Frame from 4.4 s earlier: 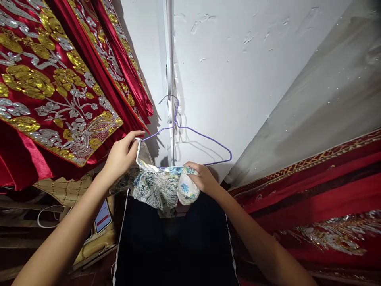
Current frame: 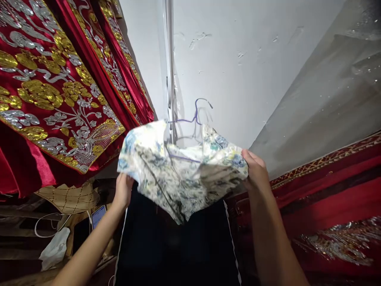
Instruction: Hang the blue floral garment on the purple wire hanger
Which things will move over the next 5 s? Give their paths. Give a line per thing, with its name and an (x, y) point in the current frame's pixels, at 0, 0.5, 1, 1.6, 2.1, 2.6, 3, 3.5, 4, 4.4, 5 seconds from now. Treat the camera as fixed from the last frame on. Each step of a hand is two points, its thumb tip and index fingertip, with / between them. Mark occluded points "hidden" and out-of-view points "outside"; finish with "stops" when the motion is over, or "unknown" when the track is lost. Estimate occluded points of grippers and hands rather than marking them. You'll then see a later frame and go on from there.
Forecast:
blue floral garment: (183, 176) (181, 185) (183, 169) (173, 187) (169, 171) (176, 174) (174, 170) (170, 168) (172, 168) (170, 169) (171, 173)
purple wire hanger: (195, 129) (172, 154) (189, 124) (155, 156) (152, 131) (166, 131) (166, 133) (166, 133) (166, 127) (163, 128) (162, 127)
left hand: (131, 168)/(132, 163) (174, 195)/(181, 193) (176, 194)/(179, 182) (171, 196)/(170, 199) (169, 191)/(168, 191) (172, 201)/(175, 200) (176, 204)/(185, 195) (170, 191)/(167, 187) (163, 150)/(148, 148) (160, 148)/(147, 145) (167, 160)/(156, 160)
right hand: (239, 151)/(233, 153) (223, 168)/(221, 173) (238, 151)/(230, 155) (211, 162)/(210, 168) (210, 137)/(206, 145) (229, 148)/(225, 148) (176, 208)/(178, 203) (175, 202)/(176, 207) (172, 194)/(176, 202) (171, 193)/(175, 195) (169, 144)/(168, 149)

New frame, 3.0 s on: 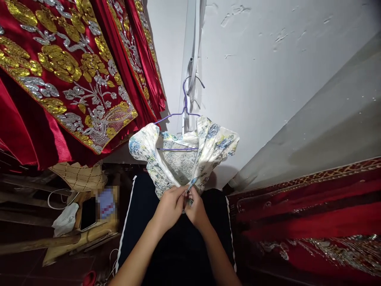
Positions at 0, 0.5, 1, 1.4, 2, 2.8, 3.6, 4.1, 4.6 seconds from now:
blue floral garment: (183, 160) (180, 159) (184, 158) (182, 159) (186, 163) (194, 166) (188, 205) (186, 182) (175, 168)
purple wire hanger: (183, 121) (183, 120) (186, 113) (184, 114) (186, 112) (196, 126) (190, 128) stops
left hand: (184, 194)/(194, 186) (181, 181)/(177, 176) (182, 137)/(166, 134) (179, 135)/(165, 131) (182, 149)/(170, 148) (154, 134)/(157, 136) (197, 204)/(199, 195) (164, 185)/(155, 192) (140, 159)/(143, 159)
right hand: (182, 197)/(184, 193) (182, 192)/(181, 197) (179, 184)/(182, 191) (179, 182)/(182, 185) (187, 132)/(185, 137) (242, 172)/(251, 173) (193, 170)/(182, 180) (204, 153)/(199, 146) (206, 149)/(209, 155)

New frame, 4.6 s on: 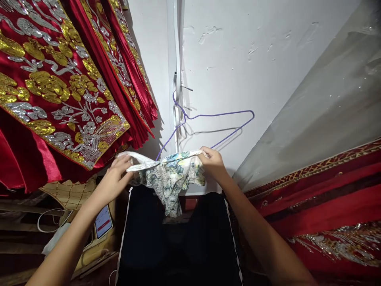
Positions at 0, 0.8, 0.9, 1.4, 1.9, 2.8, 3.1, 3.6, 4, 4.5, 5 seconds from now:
blue floral garment: (170, 176) (167, 187) (171, 182) (191, 169) (180, 169) (172, 233) (169, 234) (194, 174) (182, 173) (171, 177) (167, 177)
purple wire hanger: (193, 129) (185, 135) (179, 133) (173, 125) (170, 125) (159, 203) (159, 211) (202, 129) (175, 136) stops
left hand: (134, 171)/(137, 170) (150, 151)/(153, 142) (146, 150)/(149, 144) (140, 140)/(144, 135) (137, 140)/(140, 135) (181, 184)/(193, 185) (191, 201)/(203, 208) (145, 153)/(151, 154) (152, 175)/(146, 168) (156, 189)/(157, 186) (157, 192)/(158, 189)
right hand: (198, 154)/(202, 160) (189, 164)/(184, 158) (204, 159)/(204, 141) (226, 147)/(233, 154) unknown

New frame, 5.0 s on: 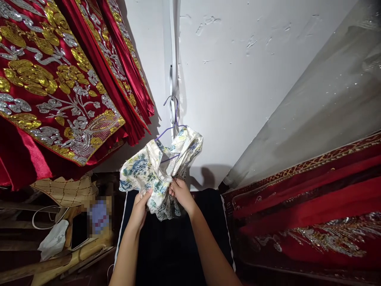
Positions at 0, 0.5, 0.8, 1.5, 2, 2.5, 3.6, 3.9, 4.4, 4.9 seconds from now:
blue floral garment: (163, 173) (174, 163) (176, 159) (174, 163) (175, 169) (182, 163) (186, 201) (170, 184) (172, 182) (173, 183)
purple wire hanger: (173, 135) (175, 132) (175, 131) (179, 124) (178, 127) (171, 137) (173, 138) (173, 138) (173, 138) (190, 139)
left hand: (153, 188)/(154, 185) (171, 191)/(172, 186) (170, 184)/(169, 177) (176, 179)/(175, 182) (170, 135)/(171, 136) (134, 166)/(136, 169) (182, 189)/(185, 184) (160, 185)/(157, 191) (131, 174)/(134, 172) (146, 150)/(151, 144)
right hand: (170, 180)/(171, 188) (171, 186)/(171, 196) (171, 172)/(170, 180) (180, 127)/(178, 136) (175, 142)/(173, 151) (173, 182)/(173, 193) (187, 188)/(186, 183) (182, 152)/(178, 147) (192, 157)/(199, 162) (197, 167)/(194, 162)

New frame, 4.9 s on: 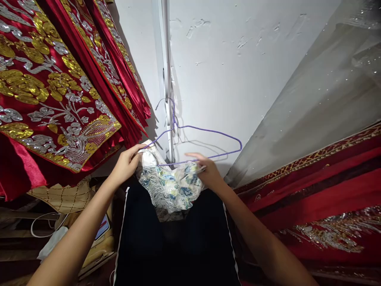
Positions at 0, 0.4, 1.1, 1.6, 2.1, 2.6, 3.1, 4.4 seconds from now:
blue floral garment: (170, 185) (182, 179) (183, 176) (185, 167) (174, 229) (151, 194) (179, 171) (176, 168)
purple wire hanger: (185, 141) (184, 136) (170, 132) (182, 120) (142, 170) (135, 162) (172, 136) (168, 133)
left hand: (142, 153)/(147, 147) (143, 151)/(149, 150) (147, 139)/(148, 143) (138, 133)/(139, 128) (156, 176)/(159, 185) (127, 156)/(126, 155) (168, 175)/(171, 164) (174, 162)/(163, 159)
right hand: (194, 168)/(191, 163) (220, 158)/(246, 134) unknown

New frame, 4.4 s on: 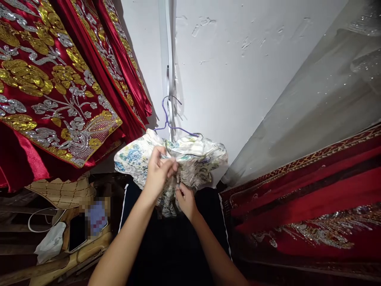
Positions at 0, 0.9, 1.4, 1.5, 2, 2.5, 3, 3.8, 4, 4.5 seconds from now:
blue floral garment: (176, 165) (173, 169) (180, 165) (185, 168) (184, 169) (158, 189) (181, 197) (168, 182) (166, 178) (166, 178)
purple wire hanger: (170, 130) (169, 127) (172, 134) (174, 136) (177, 138) (172, 139) stops
left hand: (175, 159)/(165, 156) (173, 152)/(165, 152) (167, 162)/(156, 155) (160, 141)/(148, 128) (139, 143)/(143, 146) (127, 173)/(129, 174) (187, 198)/(183, 186) (137, 183)/(136, 183) (128, 164)/(131, 161) (131, 155)/(134, 152)
right hand: (176, 190)/(177, 195) (176, 149)/(175, 153) (218, 132)/(215, 140) (235, 145)/(232, 152) (223, 173)/(224, 171) (181, 180)/(180, 179) (175, 170)/(169, 180) unknown

